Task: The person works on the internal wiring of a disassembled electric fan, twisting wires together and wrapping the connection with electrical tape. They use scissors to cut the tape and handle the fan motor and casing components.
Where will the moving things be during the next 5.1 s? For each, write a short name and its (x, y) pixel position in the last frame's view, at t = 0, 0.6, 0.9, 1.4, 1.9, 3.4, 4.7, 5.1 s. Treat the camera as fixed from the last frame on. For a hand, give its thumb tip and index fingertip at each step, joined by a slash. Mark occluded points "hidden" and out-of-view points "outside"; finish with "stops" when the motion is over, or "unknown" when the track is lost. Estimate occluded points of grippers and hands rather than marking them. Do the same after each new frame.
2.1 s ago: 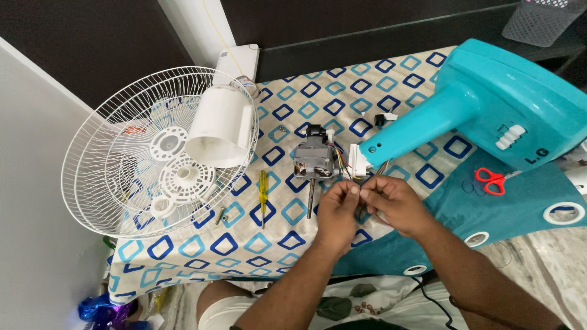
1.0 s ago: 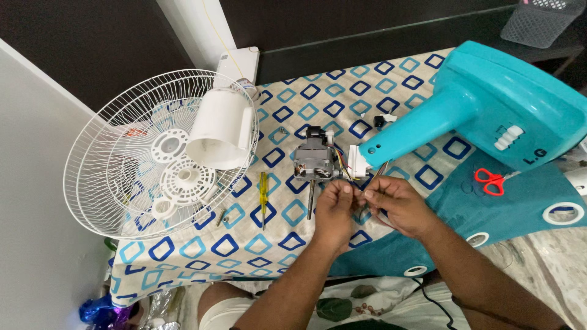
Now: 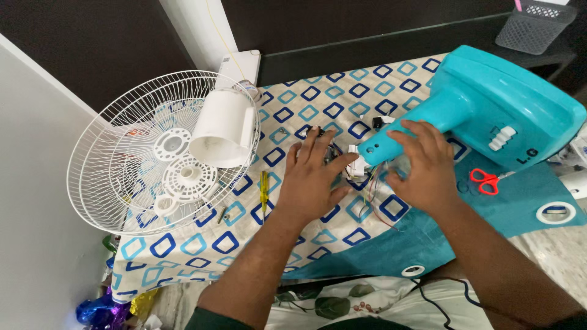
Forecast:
grey fan motor: (316, 151) (316, 151) (316, 151) (316, 159) (309, 158) (297, 161) (296, 160) (302, 160)
bunch of thin coloured wires: (371, 197) (371, 197) (371, 197) (372, 199) (367, 194) (370, 185) (367, 181) (372, 183)
left hand: (346, 192)/(353, 159) (334, 183)/(339, 185) (339, 191)/(335, 186) (314, 167)/(284, 148) (328, 176)/(294, 145) (319, 175)/(286, 152) (317, 172)/(284, 150) (322, 175)/(291, 151)
right hand: (392, 170)/(394, 135) (380, 177)/(366, 156) (398, 160)/(410, 162) (410, 151)/(416, 147) (405, 149)/(403, 148) (405, 130)/(387, 136) (398, 131)/(389, 137) (392, 135)/(389, 136)

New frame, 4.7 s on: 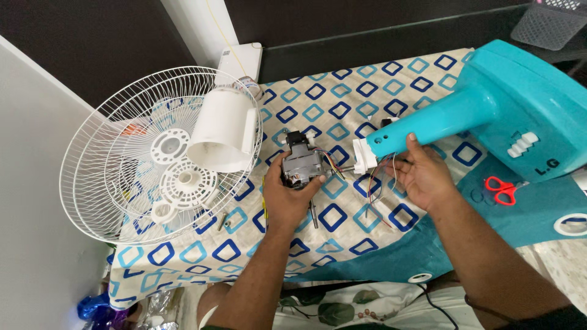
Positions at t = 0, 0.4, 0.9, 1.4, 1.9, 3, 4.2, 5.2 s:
grey fan motor: (302, 165) (307, 165) (304, 164) (307, 161) (300, 135) (312, 105) (337, 107) (337, 107)
teal fan base with stand: (491, 106) (498, 110) (524, 101) (496, 105) (490, 107) (476, 108) (466, 110) (470, 120)
white plastic neck joint: (364, 156) (371, 158) (399, 148) (372, 169) (365, 175) (345, 186) (347, 178) (297, 165)
bunch of thin coloured wires: (376, 188) (381, 191) (403, 183) (391, 200) (387, 205) (364, 215) stops
left hand: (323, 179)/(289, 154) (329, 182)/(296, 155) (325, 178)/(293, 155) (326, 177)/(295, 151) (322, 151)/(282, 125) (315, 137)/(293, 113) (352, 202)/(341, 158) (307, 184)/(286, 152)
right hand: (411, 136)/(401, 141) (405, 140)/(401, 139) (434, 130)/(432, 126) (400, 149)/(402, 140) (393, 157)/(404, 145) (374, 165)/(384, 152) (377, 175)/(354, 145) (380, 191)/(356, 157)

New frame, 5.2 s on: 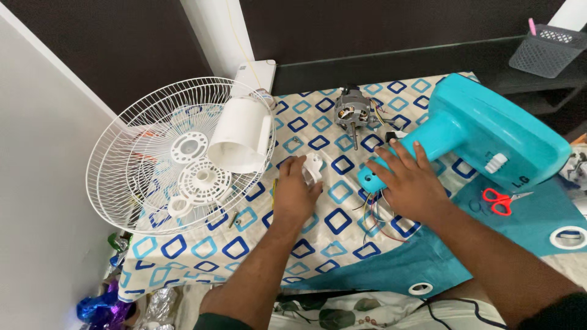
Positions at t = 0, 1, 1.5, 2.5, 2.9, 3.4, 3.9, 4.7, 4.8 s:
teal fan base with stand: (470, 132) (483, 142) stops
bunch of thin coloured wires: (375, 216) (374, 219) (376, 224) (376, 219) (372, 219) (377, 223) (384, 236) (376, 221) (377, 223)
left hand: (321, 185)/(303, 156) (378, 254)/(369, 214) (383, 255)/(376, 234) (379, 206)/(379, 207) (366, 207)/(372, 204) (370, 230)/(380, 227) (388, 273)/(383, 264) (372, 234)/(371, 218) (369, 235)/(370, 220)
right hand: (388, 194)/(367, 162) (411, 197)/(410, 185) (380, 214)/(373, 204) (367, 242)/(353, 224) (374, 241)/(363, 240) (386, 203)/(376, 207) (380, 206)/(373, 212) (373, 212)/(373, 220) (375, 213)/(381, 222)

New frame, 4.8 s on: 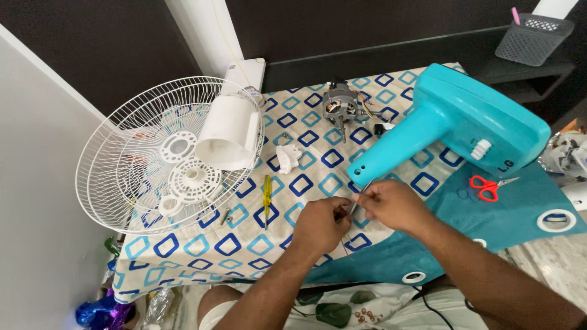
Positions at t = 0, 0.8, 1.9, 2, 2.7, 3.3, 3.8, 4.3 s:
bunch of thin coloured wires: (354, 205) (344, 246) stops
roll of white tape: (252, 97) (252, 97) (341, 96) (333, 105) (316, 202) (320, 215) (333, 245) (340, 243)
left hand: (350, 220)/(350, 205) (354, 228)/(352, 214) (382, 285)/(379, 264) (370, 275)/(367, 255) (305, 207)/(299, 191) (320, 232)/(317, 208) (340, 257)/(336, 232) (337, 248)/(330, 234)
right hand: (355, 199)/(362, 207) (341, 172)/(346, 164) (344, 122)/(341, 109) (336, 128)/(336, 114) (333, 201)/(323, 199) (362, 197)/(343, 193) (342, 256)/(327, 209) (352, 247)/(341, 208)

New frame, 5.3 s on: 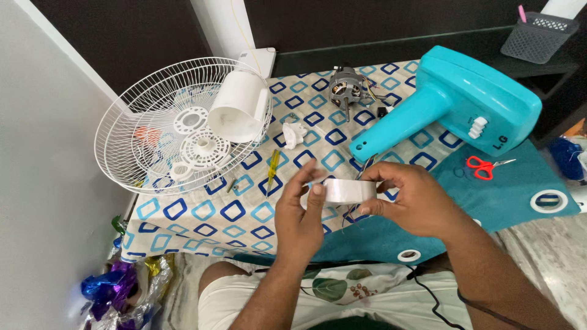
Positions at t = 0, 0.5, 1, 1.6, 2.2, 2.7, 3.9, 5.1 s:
roll of white tape: (349, 191) (338, 186) (337, 182) (331, 181) (329, 181) (330, 183) (333, 183) (339, 181)
left hand: (317, 186)/(319, 174) (340, 194)/(345, 192) (335, 196)/(344, 192) (336, 194)/(343, 187) (339, 198)/(344, 189) (328, 190)/(335, 185) (343, 194)/(346, 196) (343, 196)/(338, 190)
right hand: (357, 211)/(361, 184) (346, 221)/(349, 200) (349, 211)/(344, 195) (354, 203)/(345, 191) (350, 199)/(340, 190) (351, 202)/(342, 178) (350, 197)/(354, 175) (351, 191)/(360, 174)

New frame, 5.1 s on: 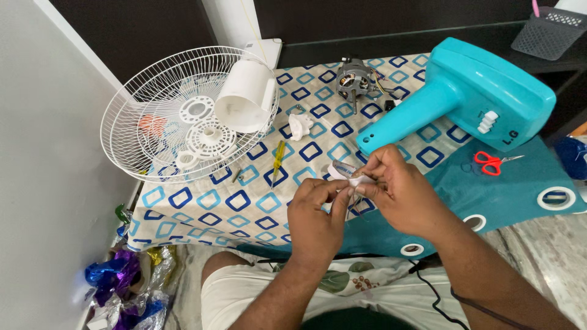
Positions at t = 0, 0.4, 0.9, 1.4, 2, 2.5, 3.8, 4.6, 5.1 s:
roll of white tape: (348, 174) (348, 172) (358, 183) (359, 182) (362, 183) (347, 179) (335, 179) (338, 175) (342, 188)
left hand: (352, 190)/(347, 184) (345, 189)/(342, 192) (337, 186)/(339, 179) (341, 190)/(339, 178) (345, 191)/(341, 179) (339, 185)/(336, 175) (341, 189)/(333, 178) (340, 188)/(334, 178) (349, 194)/(343, 182)
right hand: (360, 185)/(370, 168) (354, 188)/(363, 174) (351, 186)/(352, 173) (354, 187)/(352, 174) (355, 190)/(354, 174) (350, 188)/(351, 181) (350, 192)/(351, 188) (349, 189)/(353, 181) (355, 185)/(355, 177)

